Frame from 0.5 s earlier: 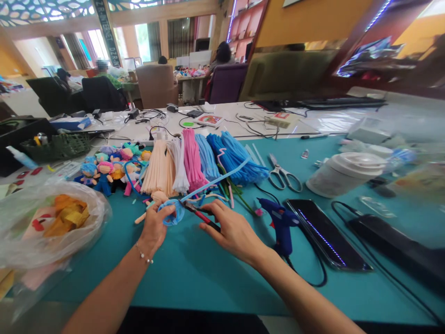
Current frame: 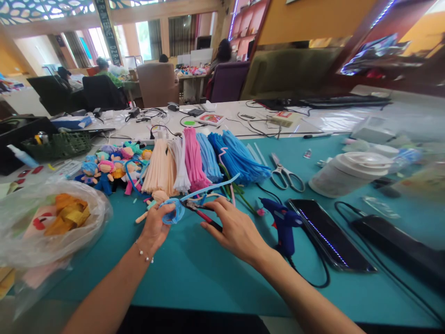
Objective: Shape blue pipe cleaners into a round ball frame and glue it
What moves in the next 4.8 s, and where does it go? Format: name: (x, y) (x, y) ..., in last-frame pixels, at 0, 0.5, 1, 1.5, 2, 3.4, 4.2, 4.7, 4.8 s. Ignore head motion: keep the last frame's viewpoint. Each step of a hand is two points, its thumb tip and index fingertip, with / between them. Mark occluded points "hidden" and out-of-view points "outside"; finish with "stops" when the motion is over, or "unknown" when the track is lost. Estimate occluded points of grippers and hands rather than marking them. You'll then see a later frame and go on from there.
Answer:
red and black cutting pliers: (204, 215) (205, 216) (205, 215) (204, 217) (204, 216) (203, 219) (205, 217) (203, 233) (203, 235)
right hand: (202, 220)/(201, 207) (202, 220)/(201, 209) (200, 219)/(197, 214) (200, 222)/(199, 209) (200, 222)/(196, 216) (198, 224)/(195, 217) (202, 223)/(199, 217) (205, 243)/(202, 223) (205, 244)/(202, 224)

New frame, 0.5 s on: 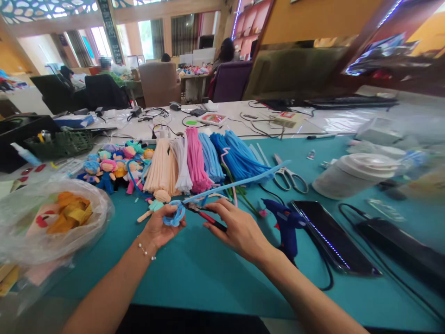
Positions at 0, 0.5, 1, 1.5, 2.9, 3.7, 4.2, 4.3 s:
red and black cutting pliers: (207, 216) (207, 215) (207, 217) (206, 216) (205, 219) (207, 217) (205, 234) (205, 236)
right hand: (204, 221)/(203, 209) (202, 219)/(199, 215) (202, 222)/(201, 209) (202, 222)/(197, 216) (200, 225)/(196, 217) (203, 223)/(201, 217) (206, 243)/(203, 224) (206, 245)/(203, 224)

